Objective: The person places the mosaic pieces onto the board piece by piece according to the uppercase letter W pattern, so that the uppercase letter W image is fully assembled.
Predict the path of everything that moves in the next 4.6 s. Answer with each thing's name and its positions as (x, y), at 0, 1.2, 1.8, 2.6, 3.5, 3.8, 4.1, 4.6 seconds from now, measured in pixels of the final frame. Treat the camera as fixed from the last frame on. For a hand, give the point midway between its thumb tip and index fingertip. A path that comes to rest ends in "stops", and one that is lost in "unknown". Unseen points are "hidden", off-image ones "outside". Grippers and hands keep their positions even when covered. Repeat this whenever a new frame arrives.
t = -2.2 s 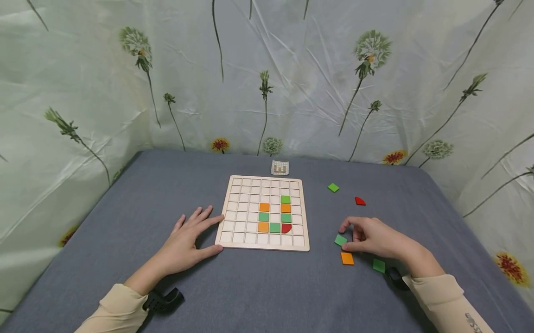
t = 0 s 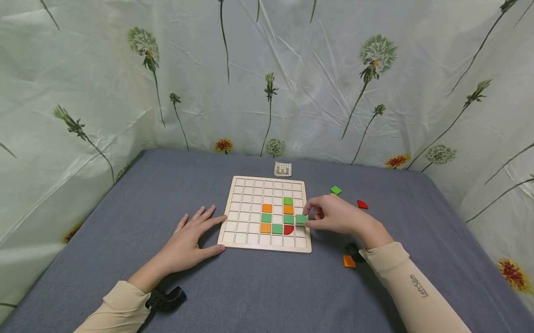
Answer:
mint green square tile: (302, 219) (259, 223) (253, 226) stops
right hand: (303, 224) (261, 228) (255, 230) (256, 231) (286, 221) (325, 210) (347, 206) (354, 207)

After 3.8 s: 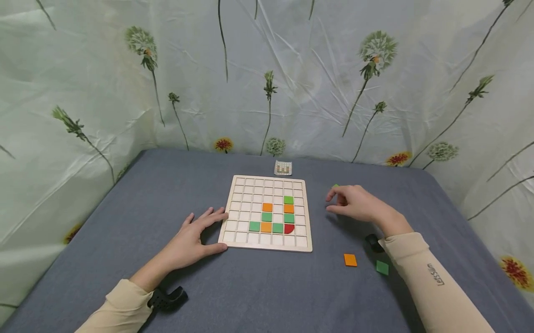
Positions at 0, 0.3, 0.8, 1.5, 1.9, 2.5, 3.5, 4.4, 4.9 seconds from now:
red quarter-circle tile: (362, 203) (362, 203) (362, 202) (361, 202) (359, 204) (359, 205) (353, 208) (351, 210) (342, 206)
right hand: (325, 209) (348, 204) (355, 206) (359, 204) (358, 207) (362, 209) (352, 211) (353, 214) (344, 211)

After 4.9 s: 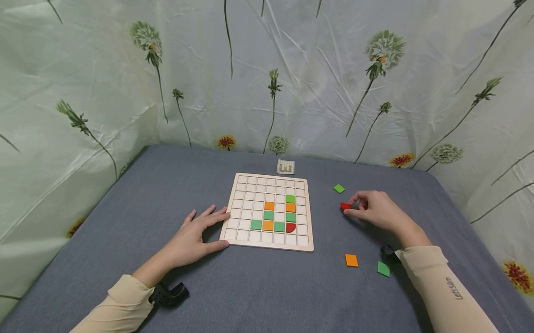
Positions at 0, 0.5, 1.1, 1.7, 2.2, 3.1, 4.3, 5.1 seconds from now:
red quarter-circle tile: (345, 206) (331, 203) (306, 202) (272, 210) (254, 213) (245, 222) stops
right hand: (346, 211) (333, 209) (305, 208) (271, 216) (253, 219) (244, 227) (244, 227) (286, 240)

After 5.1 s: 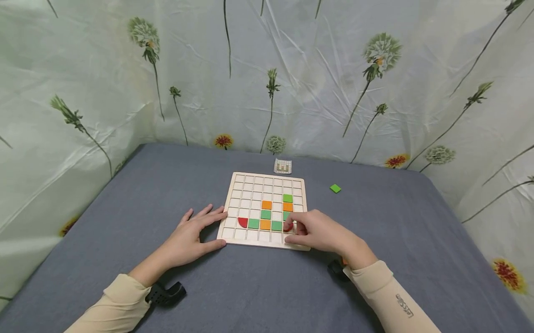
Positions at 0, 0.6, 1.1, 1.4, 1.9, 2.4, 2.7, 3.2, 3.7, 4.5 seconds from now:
mint green square tile: (379, 266) (379, 266) (379, 266) (379, 266) (381, 265) (382, 264) (378, 260) (357, 236) (325, 218) (271, 204)
right hand: (284, 239) (334, 259) (359, 266) (367, 265) (376, 268) (380, 268) (376, 265) (358, 243) (325, 224) (269, 208)

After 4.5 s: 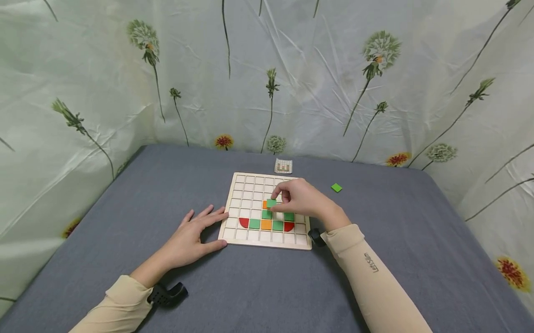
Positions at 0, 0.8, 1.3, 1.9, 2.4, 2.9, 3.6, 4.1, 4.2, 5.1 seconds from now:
mint green square tile: (272, 203) (245, 211) stops
right hand: (270, 208) (243, 216) (240, 216) (241, 215) (251, 211) (283, 211) (333, 242) (352, 264) stops

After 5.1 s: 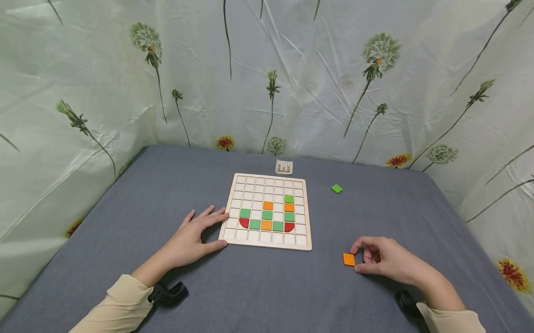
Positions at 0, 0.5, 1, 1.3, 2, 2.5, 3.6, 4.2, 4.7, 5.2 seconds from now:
orange square tile: (349, 259) (348, 258) (336, 241) (318, 230) (274, 211) (256, 204) (247, 203) stops
right hand: (351, 265) (351, 264) (340, 247) (324, 236) (277, 214) (258, 209) (248, 206) (248, 206) (249, 206) (279, 193)

